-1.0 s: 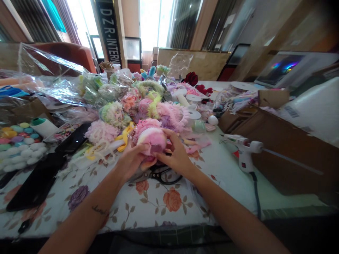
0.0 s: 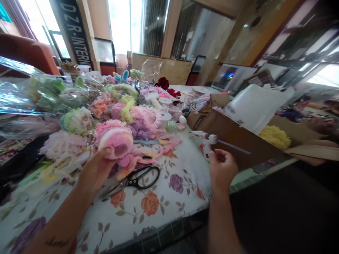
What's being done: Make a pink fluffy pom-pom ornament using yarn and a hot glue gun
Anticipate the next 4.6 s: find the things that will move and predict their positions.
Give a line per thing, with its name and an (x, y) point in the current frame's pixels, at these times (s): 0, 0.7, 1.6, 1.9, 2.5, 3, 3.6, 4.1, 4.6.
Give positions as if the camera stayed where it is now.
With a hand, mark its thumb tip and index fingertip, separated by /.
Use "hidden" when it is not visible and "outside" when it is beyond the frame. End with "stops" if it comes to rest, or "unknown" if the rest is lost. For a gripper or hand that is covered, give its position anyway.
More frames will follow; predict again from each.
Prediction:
white hot glue gun: (206, 142) (180, 150) (149, 170) stops
right hand: (209, 149)/(211, 148) (171, 159)/(167, 158) (136, 180)/(135, 186) (135, 181)/(134, 185) (135, 181)/(134, 189) (135, 181)/(135, 189) (136, 179)/(138, 188) stops

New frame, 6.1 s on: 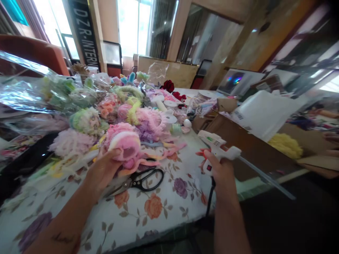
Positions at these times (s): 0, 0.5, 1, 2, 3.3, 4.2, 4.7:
pink fluffy pom-pom ornament: (123, 143) (123, 142) (126, 144) (133, 148) stops
white hot glue gun: (216, 148) (211, 144) stops
left hand: (123, 150)/(120, 136) (123, 149)/(119, 134) (124, 149)/(122, 137) (131, 151)/(121, 134) (130, 152)/(123, 134) (133, 156)/(121, 138) (130, 153)/(120, 136)
right hand: (203, 150)/(199, 151) (205, 149)/(210, 154) (140, 156)/(143, 132) (134, 162)/(138, 138) (132, 164)/(137, 138) (131, 167)/(137, 139) (133, 162)/(137, 139)

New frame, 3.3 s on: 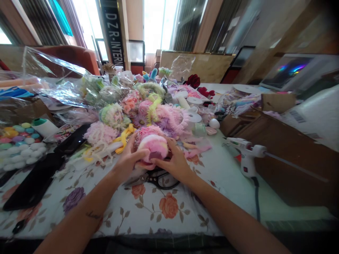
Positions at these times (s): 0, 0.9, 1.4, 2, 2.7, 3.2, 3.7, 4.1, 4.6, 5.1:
left hand: (149, 148)/(143, 130) (152, 152)/(141, 133) (149, 149)/(140, 132) (151, 150)/(142, 133) (143, 138)/(147, 135) (150, 151)/(141, 133) stops
right hand: (150, 160)/(156, 135) (149, 163)/(156, 136) (150, 159)/(156, 136) (149, 160)/(156, 136) (150, 159)/(156, 136) (149, 161)/(156, 136) (149, 161)/(156, 136) (147, 164)/(156, 136) (150, 158)/(157, 136) (149, 167)/(161, 138)

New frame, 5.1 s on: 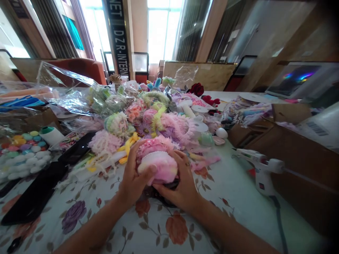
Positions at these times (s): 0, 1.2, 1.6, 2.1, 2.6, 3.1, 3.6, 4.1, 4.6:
pink fluffy pom-pom ornament: (157, 162) (171, 152) (172, 152) (168, 161) (166, 160) (161, 157) stops
left hand: (153, 164)/(144, 141) (92, 149)/(73, 144) (180, 170)/(160, 130) (156, 155)/(161, 142) (161, 164)/(158, 144) (161, 160)/(157, 144) (161, 160)/(157, 148) (162, 163)/(157, 148) (159, 161)/(157, 148)
right hand: (154, 182)/(168, 151) (165, 162)/(178, 147) (163, 166)/(179, 146) (160, 176)/(176, 150) (157, 175)/(171, 149) (155, 172)/(164, 151) (155, 172)/(164, 150) (164, 162)/(165, 149) (163, 163)/(165, 150)

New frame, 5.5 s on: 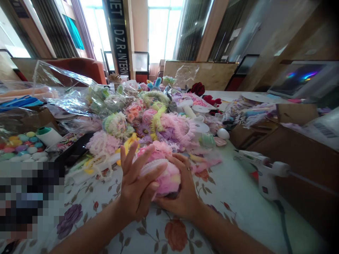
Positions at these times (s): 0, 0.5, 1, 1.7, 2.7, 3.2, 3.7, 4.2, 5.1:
pink fluffy pom-pom ornament: (160, 171) (161, 162) (162, 171) (177, 149) (168, 152) (171, 149) (171, 150) (172, 150) (158, 156)
left hand: (151, 182)/(168, 165) (134, 156)/(136, 153) (159, 184)/(174, 171) (159, 160)/(159, 157) (150, 154)/(151, 153) (119, 151)/(109, 142) unknown
right hand: (151, 195)/(167, 159) (156, 175)/(167, 154) (152, 192)/(165, 159) (174, 157)/(184, 145) (160, 162)/(178, 143) (168, 156)/(180, 145) (167, 156)/(179, 146) (167, 157)/(180, 146) (158, 167)/(165, 146)

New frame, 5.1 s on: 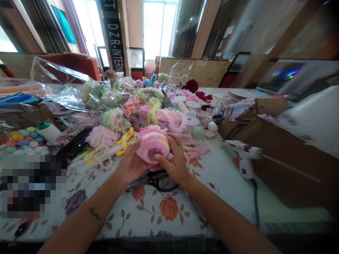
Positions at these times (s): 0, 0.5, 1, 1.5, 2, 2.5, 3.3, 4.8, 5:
pink fluffy pom-pom ornament: (154, 145) (147, 142) (146, 145) (145, 143) (130, 132) (122, 129) (121, 130) (119, 130) (113, 127)
peach-pink fuzzy strip: (157, 168) (157, 168) (157, 168) (157, 168) (157, 168) (153, 169) (153, 167) (151, 154) (148, 155)
left hand: (143, 139)/(150, 139) (136, 137)/(142, 134) (139, 141)/(144, 139) (132, 140)/(143, 138) (117, 130)/(125, 126) (109, 127)/(115, 123) (109, 129)/(115, 125) (106, 128)/(113, 122) (99, 127)/(106, 120)
right hand: (153, 153)/(159, 136) (167, 134)/(162, 135) (150, 134)/(143, 135) (142, 169)/(133, 159) (159, 161)/(156, 164) (167, 166)/(164, 161) (165, 163)/(163, 164) (154, 152)/(151, 144) (150, 157)/(147, 153)

